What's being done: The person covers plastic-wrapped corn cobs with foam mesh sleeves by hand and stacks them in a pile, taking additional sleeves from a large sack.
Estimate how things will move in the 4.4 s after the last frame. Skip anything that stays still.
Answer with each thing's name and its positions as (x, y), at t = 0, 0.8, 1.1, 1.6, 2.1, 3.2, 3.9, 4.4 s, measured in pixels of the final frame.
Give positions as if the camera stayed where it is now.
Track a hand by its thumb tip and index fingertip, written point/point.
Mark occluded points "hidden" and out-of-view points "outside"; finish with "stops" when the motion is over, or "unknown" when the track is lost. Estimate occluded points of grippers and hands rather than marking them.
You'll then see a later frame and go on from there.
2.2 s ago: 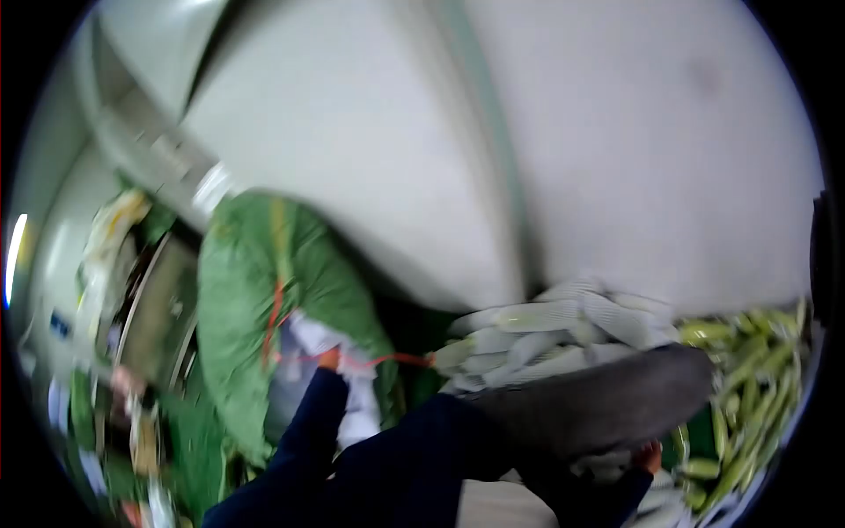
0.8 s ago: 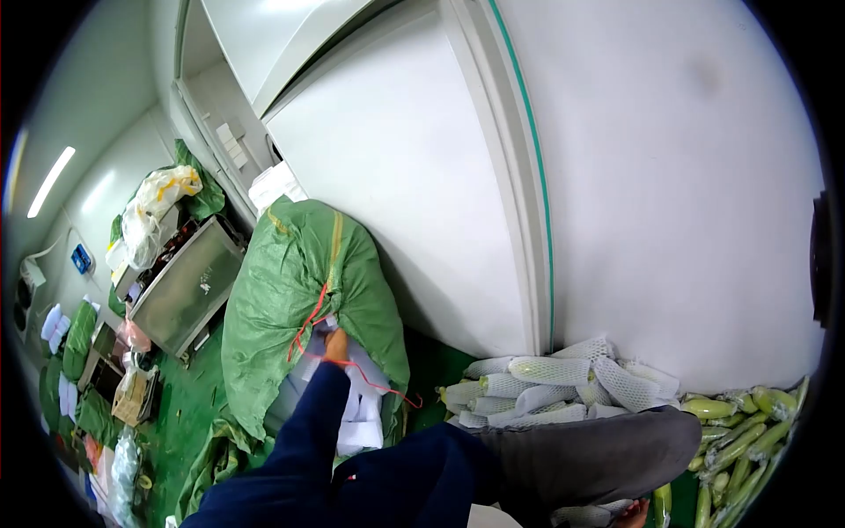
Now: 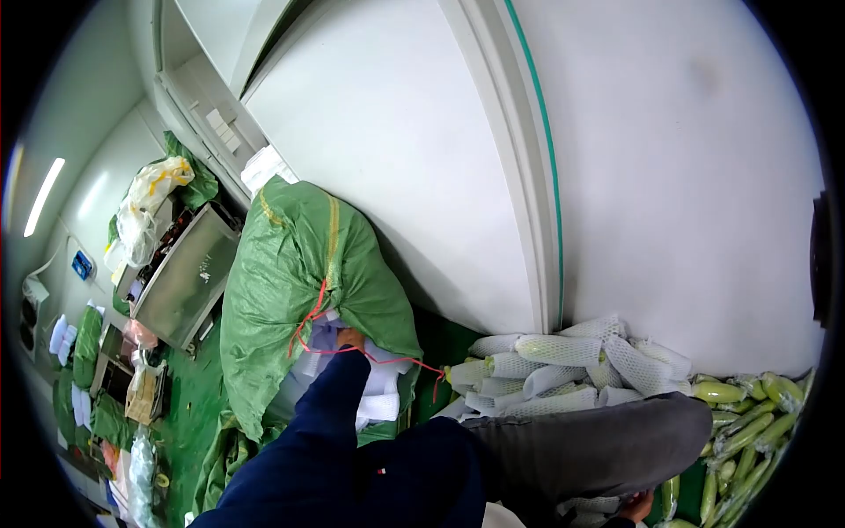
bunch of white foam sleeves: (337, 354) (338, 357) (337, 379) (345, 387) hidden hidden hidden hidden
white foam mesh sleeve: hidden hidden hidden hidden hidden (707, 522) (671, 487) (679, 490)
left hand: (364, 334)/(357, 332) (363, 337)/(359, 334) (337, 340)/(335, 337) (328, 339)/(304, 326) unknown
right hand: (656, 486)/(647, 486) (652, 485)/(647, 480) (652, 483)/(648, 479) (652, 477)/(644, 474) (663, 492)/(660, 487) outside (690, 480)/(683, 475) (678, 500)/(672, 486)

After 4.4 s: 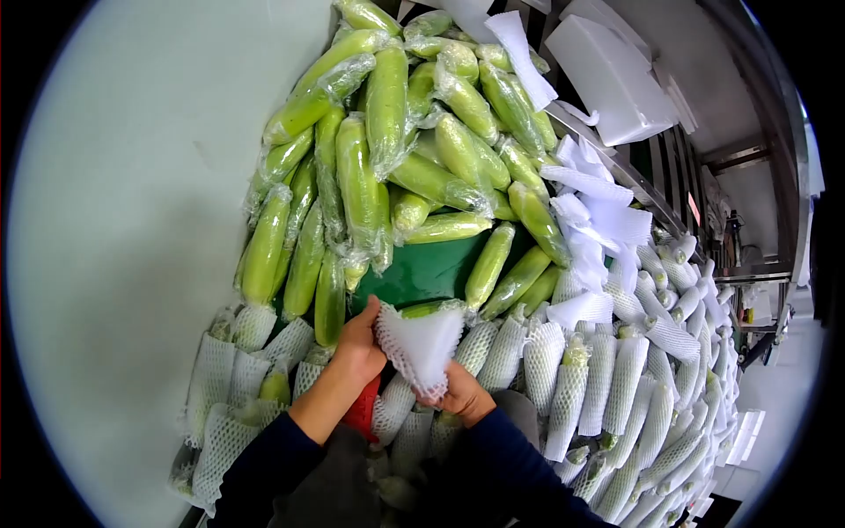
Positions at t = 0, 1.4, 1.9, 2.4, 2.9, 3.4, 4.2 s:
white foam mesh sleeve: (422, 346) (415, 342) (213, 414) (221, 454) (187, 464) stops
plastic-wrapped corn cob: (425, 310) (424, 346) (219, 407) (211, 456) (179, 468) (179, 468) hidden
white foam mesh sleeve: hidden hidden (589, 259) (589, 254) (380, 405) (373, 409) (377, 168)
left hand: (375, 298)/(396, 307) (376, 311)/(372, 321) (232, 351)/(236, 333) (190, 429)/(184, 416) (361, 345)/(367, 337) (367, 329)/(362, 331) (357, 136)/(353, 120)
right hand: (442, 336)/(411, 345) (424, 311)/(408, 319) (564, 277)/(592, 253) (644, 302)/(646, 283) (389, 320)/(374, 326) (415, 312)/(381, 327) (393, 179)/(387, 177)

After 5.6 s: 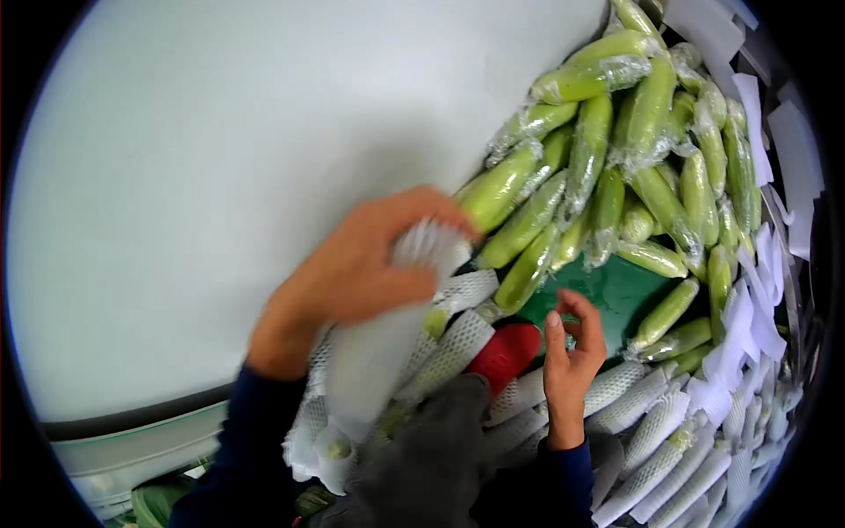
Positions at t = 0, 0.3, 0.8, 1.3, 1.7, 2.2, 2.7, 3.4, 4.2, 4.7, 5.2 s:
white foam mesh sleeve: (383, 330) (360, 349) hidden hidden hidden hidden hidden hidden hidden hidden hidden
plastic-wrapped corn cob: (383, 330) (354, 348) hidden hidden hidden hidden hidden hidden hidden hidden hidden
white foam mesh sleeve: hidden (748, 318) (746, 319) (622, 376) (567, 380) (562, 385) (559, 388) (591, 324) (503, 298) (517, 313) (550, 441)
plastic-wrapped corn cob: (526, 271) (526, 271) (545, 255) (570, 333) (573, 291) (573, 291) (573, 291) (573, 291) (525, 283) (514, 314) (550, 437)
left hand: (430, 289)/(467, 249) (425, 384)/(431, 356) (557, 283)/(550, 264) (560, 347)/(580, 318) (605, 329)/(599, 325) (592, 333)/(586, 332) (594, 340)/(593, 336) (586, 307)/(598, 320) (505, 266)/(514, 270) (508, 283)/(497, 298) (573, 403)/(573, 388)
right hand: (548, 319)/(563, 297) (610, 327)/(610, 320) (734, 341)/(760, 335) (631, 376)/(640, 356) (582, 352)/(576, 339) (609, 343)/(599, 327) (620, 343)/(605, 331) (638, 316)/(626, 305) (568, 265)/(548, 275) (545, 292)/(535, 298) (581, 395)/(577, 379)

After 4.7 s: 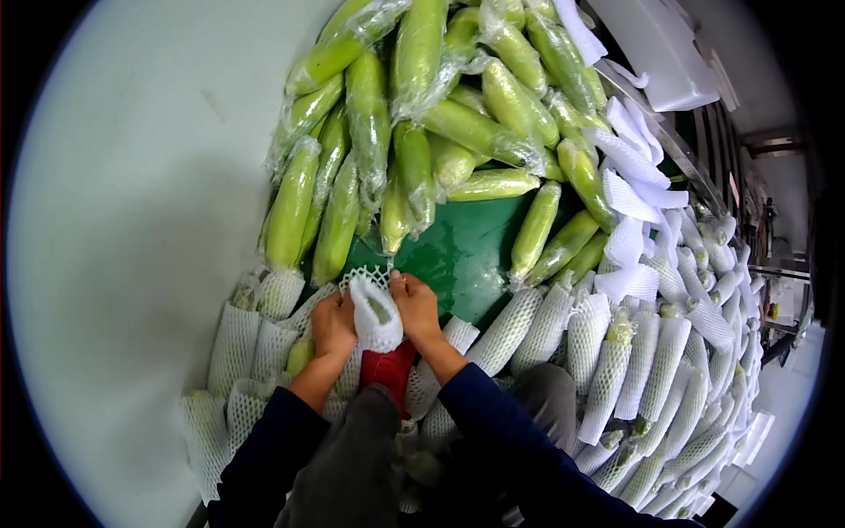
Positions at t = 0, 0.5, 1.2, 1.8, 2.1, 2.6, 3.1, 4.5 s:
white foam mesh sleeve: (375, 312) (467, 422) (452, 448) (452, 448) (452, 448) (452, 448) (452, 448) hidden
plastic-wrapped corn cob: (375, 312) (467, 415) (453, 451) hidden hidden hidden hidden hidden
white foam mesh sleeve: hidden (632, 240) (621, 219) (492, 363) (473, 363) (469, 292) (447, 293) (419, 451)
plastic-wrapped corn cob: (393, 218) (393, 218) (400, 201) (459, 281) (449, 254) (449, 254) (431, 257) (418, 451)
white foam mesh sleeve: hidden hidden (619, 229) (554, 287) stops
plastic-wrapped corn cob: (337, 222) (337, 222) (337, 222) (337, 222) (337, 222) (337, 222) (337, 222) (343, 201)
left hand: (352, 287)/(352, 304) (471, 375)/(463, 360) (424, 234)/(390, 223) (436, 306)/(432, 274) (471, 298)/(464, 301) (463, 281)/(465, 272) (425, 257)/(424, 251) (369, 238)/(359, 225)
right hand: (393, 276)/(390, 284) (476, 362)/(465, 347) (616, 279)/(618, 263) (507, 297)/(500, 295) (493, 286)/(472, 294) (523, 253)/(502, 258) (498, 247)/(474, 253) (435, 413)/(442, 394)

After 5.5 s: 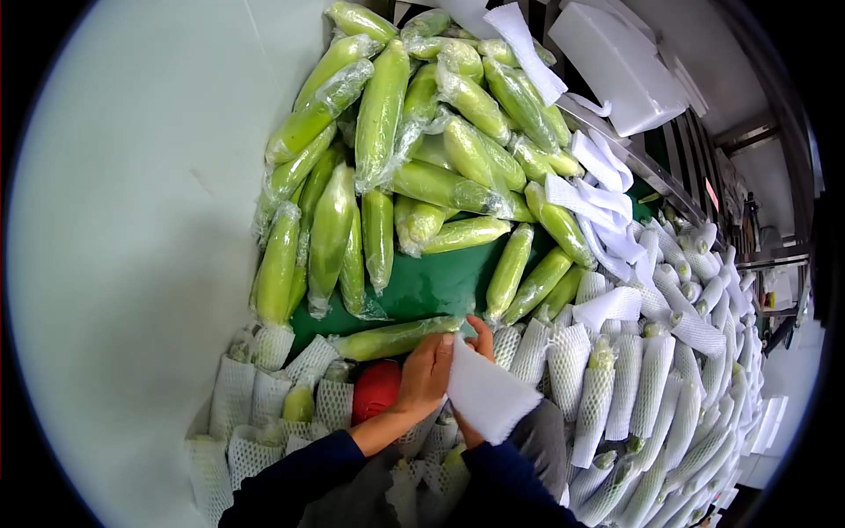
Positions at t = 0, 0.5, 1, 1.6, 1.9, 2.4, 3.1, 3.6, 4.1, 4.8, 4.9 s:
white foam mesh sleeve: (488, 389) (475, 362) (463, 324) (330, 374) (316, 380) (383, 343) (434, 454) stops
plastic-wrapped corn cob: (396, 339) (396, 339) (396, 339) (337, 363) (341, 357) (394, 341) (434, 454) stops
white foam mesh sleeve: (607, 308) (607, 308) (607, 308) (607, 308) (607, 308) (607, 308) (609, 308) (500, 376) (439, 396) (430, 329) (463, 332)
plastic-wrapped corn cob: (330, 238) (330, 238) (330, 238) (330, 238) (330, 238) (330, 238) (378, 330) (398, 311) stops
left hand: (449, 342)/(451, 339) (436, 340)/(443, 345) (439, 319)/(426, 328) (321, 343)/(327, 345) (321, 339)/(337, 337) (366, 325)/(368, 322) (394, 350)/(391, 315) (466, 338)/(462, 313) (431, 335)/(423, 330) (399, 308)/(419, 309) (416, 311)/(435, 309)
right hand: (463, 338)/(471, 319) (466, 352)/(447, 361) (482, 305)/(473, 302) (362, 339)/(359, 353) (376, 327)/(360, 341) (406, 320)/(392, 326) (556, 356)/(562, 326) (539, 311)/(509, 328) (470, 334)/(441, 329) (465, 311)/(451, 318) (485, 277)/(471, 287)

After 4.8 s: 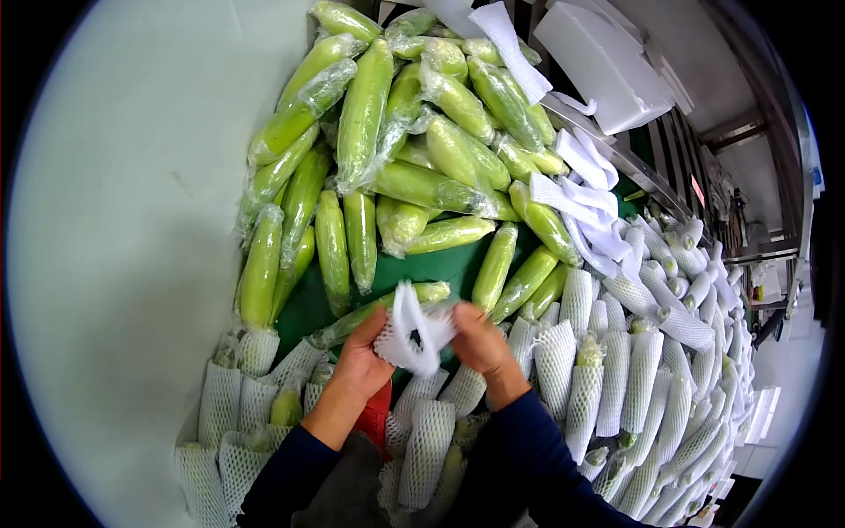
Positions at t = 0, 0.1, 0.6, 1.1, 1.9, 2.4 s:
white foam mesh sleeve: (416, 330) (448, 332) (408, 333) (321, 354) (454, 358) (454, 358)
plastic-wrapped corn cob: (380, 313) (380, 313) (381, 308) (325, 359) (455, 363) (455, 363)
white foam mesh sleeve: hidden hidden hidden (563, 199) (563, 199) (416, 366)
left hand: (383, 310)/(404, 310) (401, 313)/(420, 310) (363, 302)/(363, 310) (285, 325)/(295, 335) (416, 339)/(405, 328) (377, 310)/(378, 294)
right hand: (450, 312)/(436, 319) (470, 277)/(456, 287) (425, 279)/(408, 293) (326, 329)/(321, 332) (532, 243)/(539, 215) (419, 306)/(403, 299)

